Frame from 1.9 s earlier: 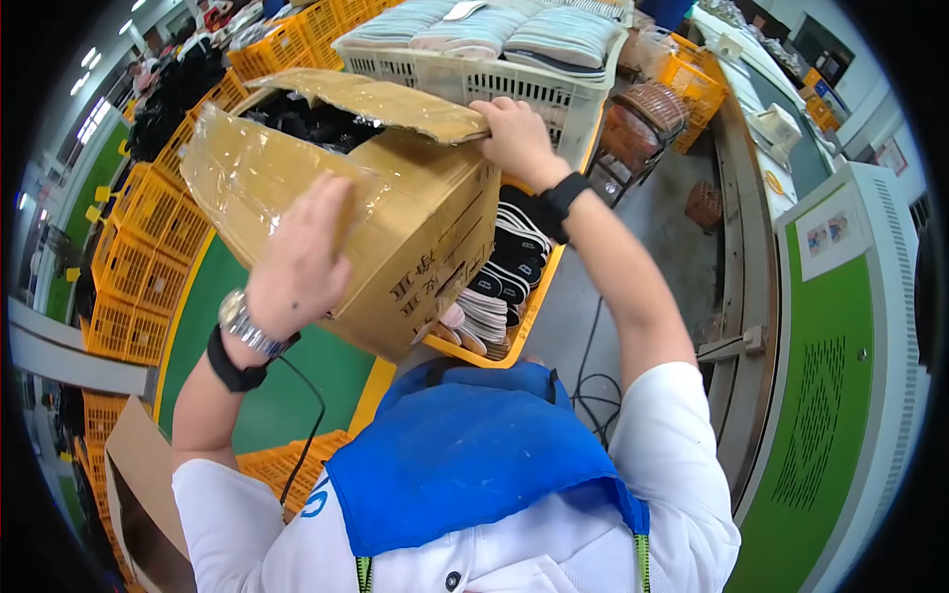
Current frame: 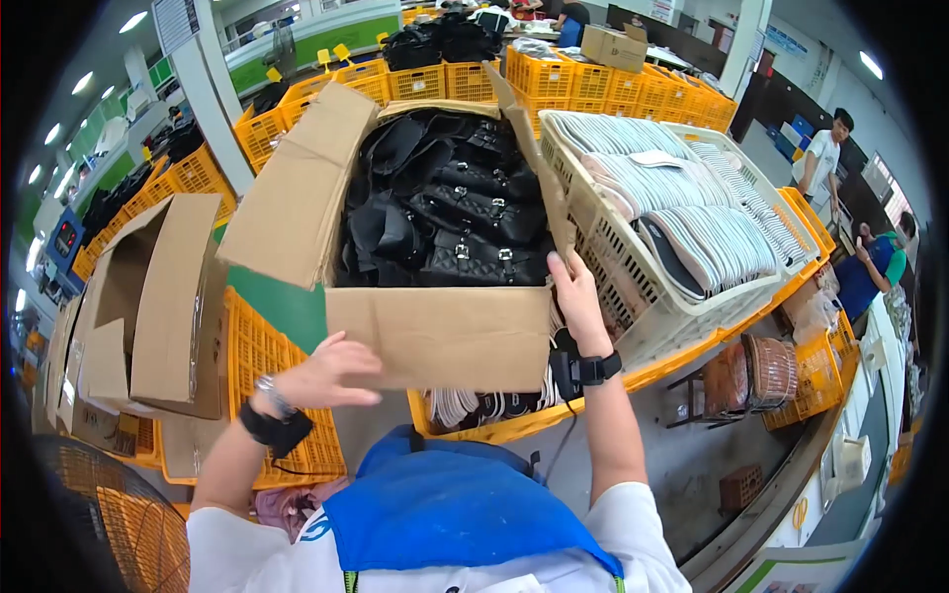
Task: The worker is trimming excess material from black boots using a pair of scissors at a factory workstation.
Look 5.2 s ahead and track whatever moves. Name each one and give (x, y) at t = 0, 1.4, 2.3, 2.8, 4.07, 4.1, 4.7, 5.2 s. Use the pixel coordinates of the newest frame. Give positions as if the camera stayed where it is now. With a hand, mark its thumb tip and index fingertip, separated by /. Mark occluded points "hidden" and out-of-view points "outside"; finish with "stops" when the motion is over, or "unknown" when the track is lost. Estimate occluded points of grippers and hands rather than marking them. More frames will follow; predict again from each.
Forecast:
black buckled boot upper: hidden hidden hidden hidden hidden hidden (390, 96) (866, 320)
black buckled boot upper: hidden hidden hidden hidden hidden hidden (325, 61) (911, 371)
black buckled boot upper: hidden hidden hidden hidden hidden hidden (279, 177) (779, 396)
black buckled boot upper: (482, 262) (482, 262) (482, 262) (482, 262) (477, 276) (475, 278) (448, 127) (875, 403)
left hand: (372, 400)/(374, 373) (457, 206)/(502, 181) (461, 207)/(428, 200) (449, 203)/(440, 225) (451, 239)/(450, 264) (448, 240)/(449, 262) (337, 99)/(360, 74) (853, 291)/(845, 269)
right hand: (550, 256)/(554, 243) (568, 265)/(599, 208) (495, 303)/(487, 231) (490, 311)/(471, 234) (483, 314)/(480, 245) (483, 314)/(479, 245) (443, 125)/(399, 83) (850, 384)/(884, 350)

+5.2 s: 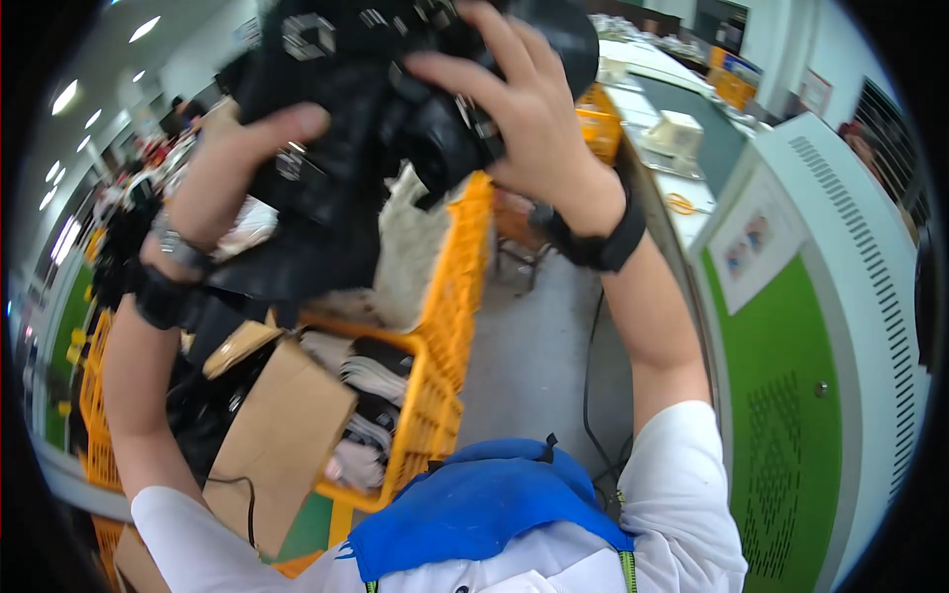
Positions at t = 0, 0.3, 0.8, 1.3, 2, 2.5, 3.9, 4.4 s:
black buckled boot upper: (383, 89) (604, 185) (616, 130) (626, 68) (661, 102) (660, 125) (667, 92) (660, 81)
black buckled boot upper: (304, 82) (571, 171) (586, 115) (607, 60) (653, 90) (648, 109) stops
black buckled boot upper: (304, 252) (566, 257) (590, 154) (611, 91) (625, 90) (622, 108) (626, 98) (626, 98)
black buckled boot upper: (489, 96) (641, 225) (645, 146) (698, 100) (658, 85) (654, 129) stops
left hand: (314, 110)/(332, 97) (568, 219)/(570, 208) (582, 153)/(584, 153) (608, 78)/(612, 82) (639, 97)/(644, 97) (639, 110)/(641, 117) (611, 96)/(607, 91) (643, 90)/(660, 79)
right hand: (467, 122)/(422, 72) (628, 256)/(611, 214) (635, 165)/(621, 140) (693, 110)/(697, 96) (648, 93)/(651, 86) (640, 135)/(643, 133) (665, 95)/(669, 96) (641, 79)/(646, 75)

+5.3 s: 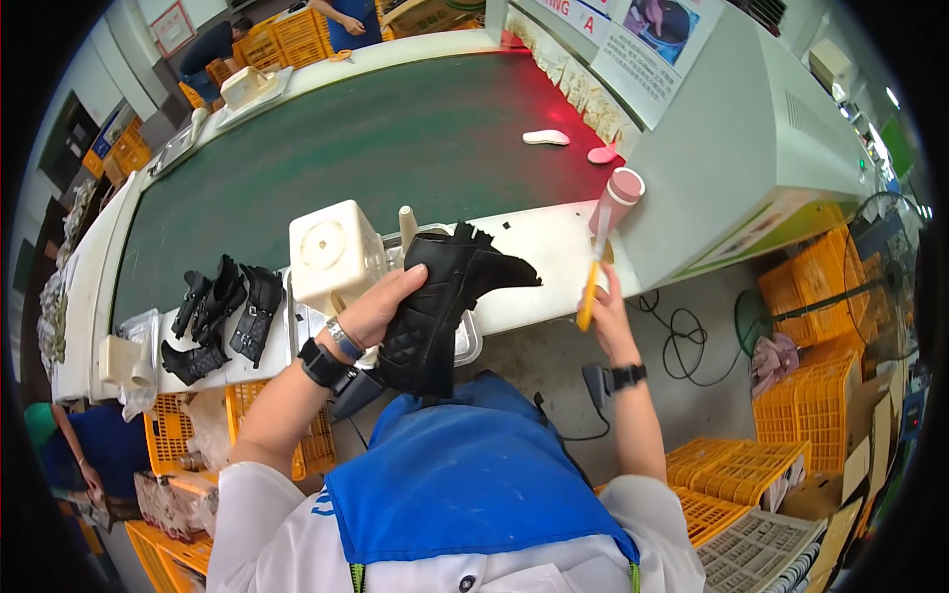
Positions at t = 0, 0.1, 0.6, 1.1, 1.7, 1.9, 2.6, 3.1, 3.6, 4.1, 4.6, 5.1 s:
black buckled boot upper: (442, 304) (439, 299) (430, 303) (433, 309) (431, 307) (439, 306) (354, 259) (124, 327) (160, 331) (159, 350) stops
black buckled boot upper: (190, 302) (190, 302) (190, 302) (190, 302) (190, 302) (190, 302) (190, 302) (190, 302) (190, 302) (194, 290) (218, 258) (371, 329)
yellow-handled scissors: (595, 271) (626, 304) (571, 330) (560, 335) (557, 338) (558, 338) (619, 290) (568, 306) (542, 339) (525, 358) (505, 346) (505, 401)
left hand: (417, 264)/(452, 279) (423, 256)/(446, 279) (440, 269)/(448, 280) (449, 282)/(454, 285) (448, 285)/(449, 283) (455, 287)/(455, 284) (370, 266)/(374, 233) (141, 341)/(117, 336) (172, 325)/(168, 331) (206, 292)/(198, 292) (214, 261)/(234, 227) (377, 341)/(409, 295)
right hand: (585, 299)/(600, 266) (604, 316)/(611, 273) (562, 354)/(561, 301) (545, 361)/(544, 317) (541, 359)/(537, 313) (544, 363)/(540, 318) (609, 280)/(609, 270) (570, 287)/(569, 307) (548, 317)/(546, 334) (523, 340)/(536, 331) (485, 340)/(512, 303) (495, 423)/(492, 369)

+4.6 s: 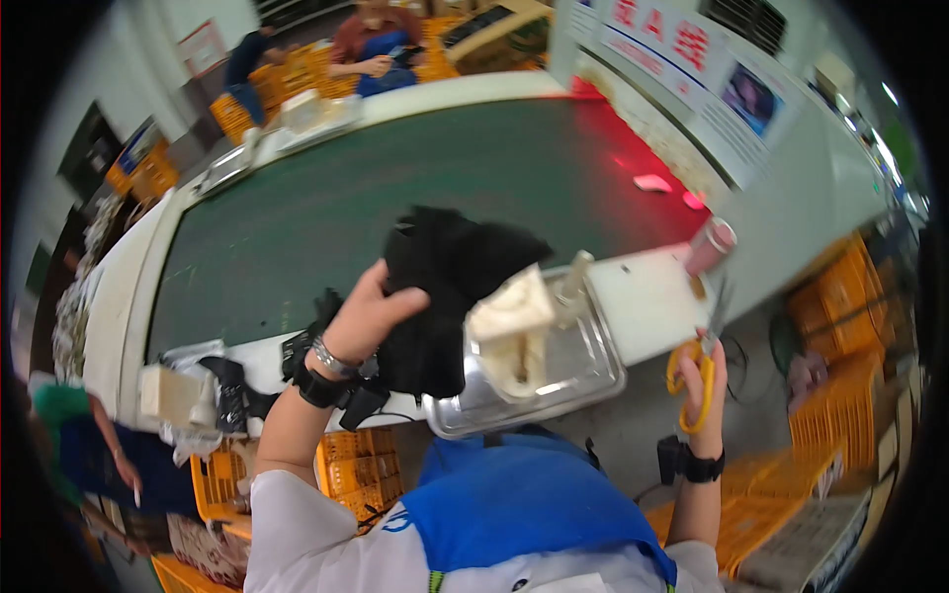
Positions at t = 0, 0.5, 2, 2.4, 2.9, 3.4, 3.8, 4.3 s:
black buckled boot upper: (442, 294) (613, 362) (615, 339) (608, 337) (280, 331) (245, 379) (247, 399) (247, 399)
black buckled boot upper: (292, 407) (292, 407) (292, 407) (292, 407) (292, 407) (292, 407) (292, 407) (273, 400)
yellow-handled scissors: (701, 363) (710, 402) (711, 376) (703, 374) (701, 338) (674, 331) (677, 346) (683, 343)
left hand: (421, 297)/(429, 258) (620, 371)/(619, 331) (627, 350)/(623, 304) (622, 348)/(618, 303) (299, 329)/(269, 305) (250, 389)/(243, 373) (282, 435)/(292, 443) (281, 412)/(259, 403)
right hand: (684, 361)/(694, 331) (697, 423)/(704, 380) (705, 394)/(704, 355) (686, 399)/(688, 359) (697, 326)/(696, 312) (663, 320)/(665, 306) (669, 334)/(671, 320) (674, 333)/(674, 320)

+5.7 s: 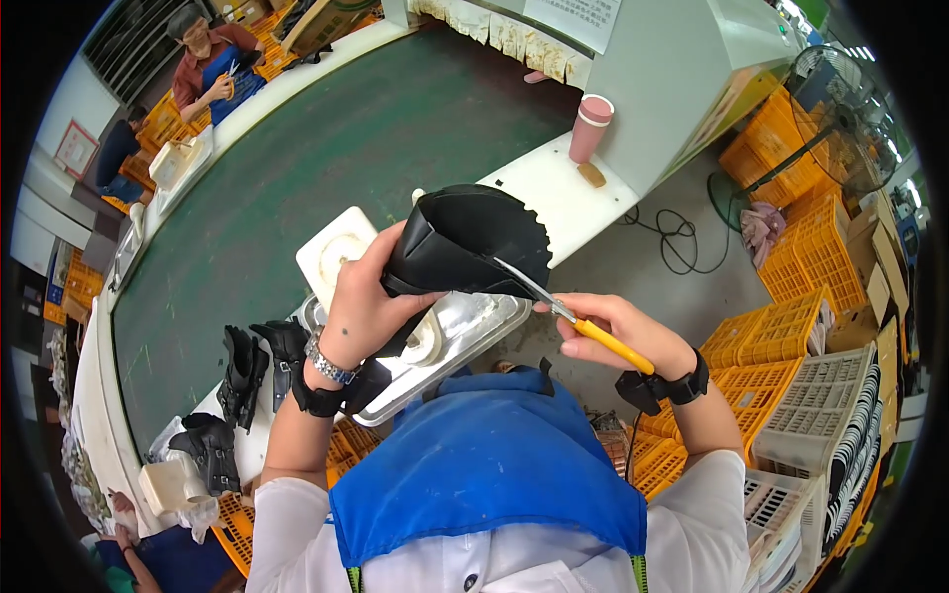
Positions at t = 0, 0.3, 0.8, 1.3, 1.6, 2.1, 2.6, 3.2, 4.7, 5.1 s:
black buckled boot upper: (457, 255) (461, 254) (458, 247) (450, 239) (346, 238) (184, 427) (209, 453) stops
black buckled boot upper: (240, 374) (240, 374) (240, 374) (240, 374) (240, 374) (240, 374) (241, 363) (203, 314) (405, 309) (399, 309)
yellow-handled scissors: (575, 317) (576, 314) (575, 309) (580, 299) (623, 230) (599, 240) (579, 249) (588, 251) (544, 325) (536, 321)
left hand: (438, 294)/(419, 223) (441, 293)/(422, 222) (437, 285)/(421, 221) (435, 277)/(415, 207) (354, 279)/(305, 227) (211, 436)/(179, 438) (249, 387)/(224, 353) (175, 327)/(174, 295) (401, 337)/(404, 267) (399, 334)/(401, 265)
right hand: (562, 353)/(542, 307) (562, 343)/(546, 304) (560, 339)/(550, 297) (565, 334)/(553, 287) (611, 222)/(601, 205) unknown

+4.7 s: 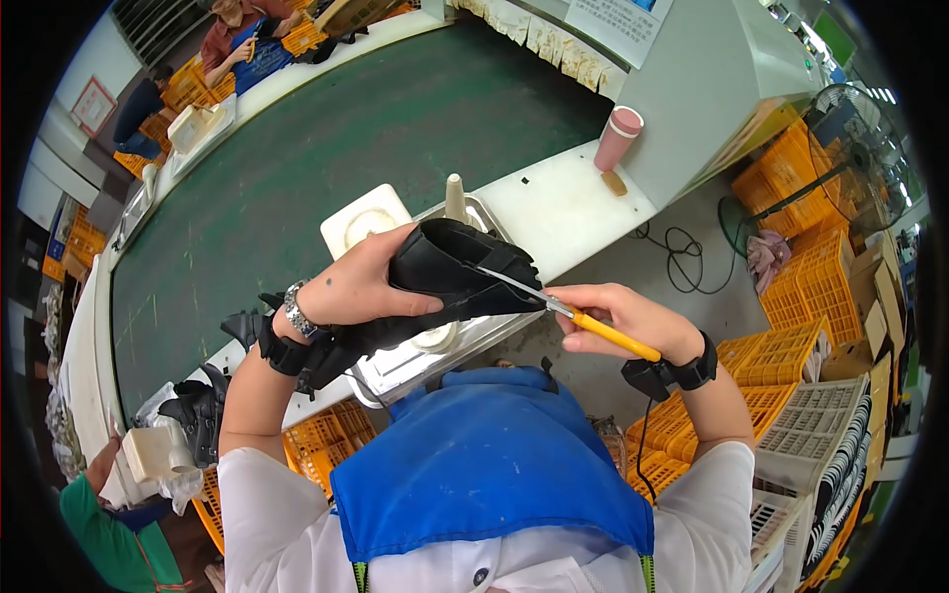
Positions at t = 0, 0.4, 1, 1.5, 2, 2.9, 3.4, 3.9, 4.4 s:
black buckled boot upper: (449, 282) (445, 279) (416, 261) (150, 341) (206, 385) (214, 403) stops
black buckled boot upper: (253, 357) (253, 357) (253, 357) (253, 357) (253, 357) (242, 267) (419, 229) (466, 232) (470, 236)
yellow-handled scissors: (574, 314) (568, 309) (641, 225) (648, 280) (626, 264) (609, 261) (516, 276) (547, 270) (557, 286)
left hand: (435, 312)/(442, 244) (434, 308)/(440, 242) (409, 288)/(415, 224) (172, 348)/(144, 348) (233, 388)/(205, 370) (301, 289)/(220, 265) (430, 278)/(371, 214) (455, 282)/(418, 210) (449, 285)/(425, 217)
right hand: (563, 350)/(538, 300) (558, 343)/(543, 295) (621, 225)/(618, 197) (641, 292)/(643, 273) (617, 272)/(621, 253) (588, 268)/(595, 241) (516, 296)/(517, 247) (541, 283)/(551, 241) (550, 294)/(558, 260)

